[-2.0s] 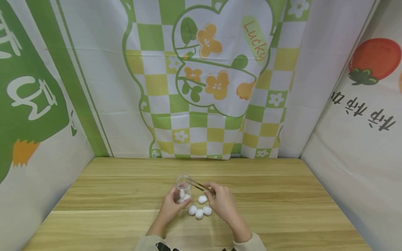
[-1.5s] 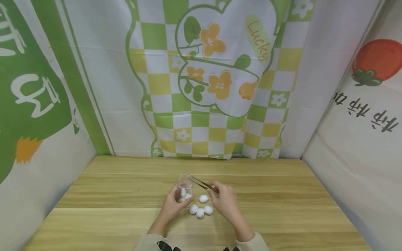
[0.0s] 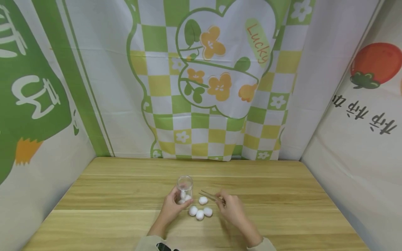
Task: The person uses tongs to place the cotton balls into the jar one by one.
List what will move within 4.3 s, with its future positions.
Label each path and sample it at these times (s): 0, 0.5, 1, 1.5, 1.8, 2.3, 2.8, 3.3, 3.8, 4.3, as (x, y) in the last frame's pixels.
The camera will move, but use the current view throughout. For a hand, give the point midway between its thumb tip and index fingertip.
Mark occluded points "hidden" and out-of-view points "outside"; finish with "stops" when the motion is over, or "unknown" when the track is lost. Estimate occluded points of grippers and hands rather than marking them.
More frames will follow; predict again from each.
white cotton ball: (203, 200) (203, 200) (203, 200) (203, 200) (203, 200) (202, 202) (202, 201) (202, 197) (202, 189) (202, 186)
right hand: (211, 198) (211, 201) (214, 201) (213, 202) (213, 202) (212, 203) (211, 202) (212, 199) (212, 192) (211, 189)

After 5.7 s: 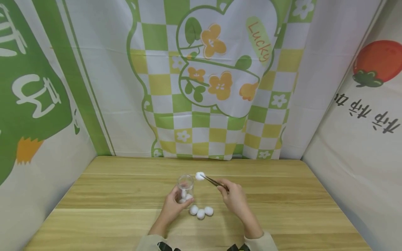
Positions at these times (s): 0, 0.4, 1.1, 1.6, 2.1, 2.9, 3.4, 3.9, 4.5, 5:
metal tongs: (214, 183) (211, 183) (203, 186) (201, 187) (203, 187) (206, 185) (209, 186) (213, 187) (216, 191) (216, 198)
white cotton ball: (200, 176) (197, 177) (189, 180) (186, 182) (189, 196) stops
right hand: (210, 183) (208, 183) (200, 186) (198, 188) (200, 187) (203, 186) (205, 185) (208, 187) (212, 190) (213, 196)

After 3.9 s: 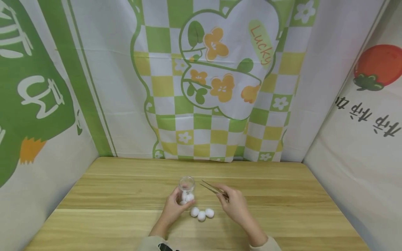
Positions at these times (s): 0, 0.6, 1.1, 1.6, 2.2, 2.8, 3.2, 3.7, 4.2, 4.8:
metal tongs: (214, 189) (217, 192) (218, 199) (219, 204) (221, 210) (222, 211) (222, 212) (222, 214) (224, 211) (223, 207)
white cotton ball: (210, 213) (210, 213) (210, 213) (210, 213) (210, 213) (210, 213) (210, 213) (210, 214) (211, 211) (210, 205)
right hand: (210, 188) (213, 192) (214, 198) (216, 203) (219, 209) (220, 211) (220, 212) (221, 213) (221, 210) (221, 206)

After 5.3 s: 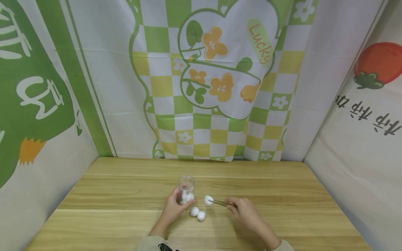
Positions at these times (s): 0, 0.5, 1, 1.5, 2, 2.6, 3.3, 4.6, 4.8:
metal tongs: (222, 204) (220, 197) (217, 191) (213, 187) (210, 186) (206, 186) (203, 186) stops
white cotton ball: (209, 200) (206, 193) (204, 187) (199, 182) (196, 181) (192, 181) (188, 181) (186, 196) (186, 196)
right hand: (219, 202) (218, 198) (215, 192) (211, 188) (208, 187) (205, 187) (201, 187) stops

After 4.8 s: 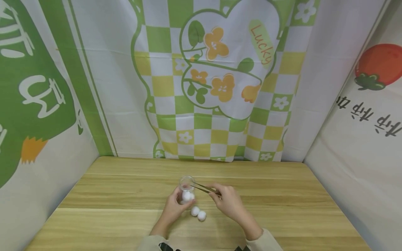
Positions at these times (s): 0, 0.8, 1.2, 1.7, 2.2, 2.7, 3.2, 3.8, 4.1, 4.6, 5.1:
metal tongs: (205, 188) (210, 193) (212, 196) (214, 200) (215, 203) (216, 208) (218, 210) (216, 213) (216, 214) (215, 216) (214, 218)
right hand: (203, 189) (207, 192) (209, 195) (211, 200) (212, 203) (213, 207) (214, 210) (213, 213) (213, 214) (212, 214) (212, 217)

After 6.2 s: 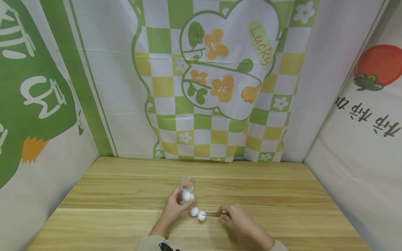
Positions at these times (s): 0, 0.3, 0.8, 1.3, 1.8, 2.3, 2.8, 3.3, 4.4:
metal tongs: (215, 215) (216, 213) (217, 208) (216, 203) (215, 196) (214, 194) (212, 189) (210, 187) (205, 184)
white cotton ball: (202, 216) (202, 213) (203, 207) (202, 201) (200, 194) (200, 191) (197, 186) (195, 183) (190, 181)
right hand: (213, 214) (214, 212) (215, 207) (214, 202) (213, 196) (213, 194) (211, 189) (208, 187) (203, 185)

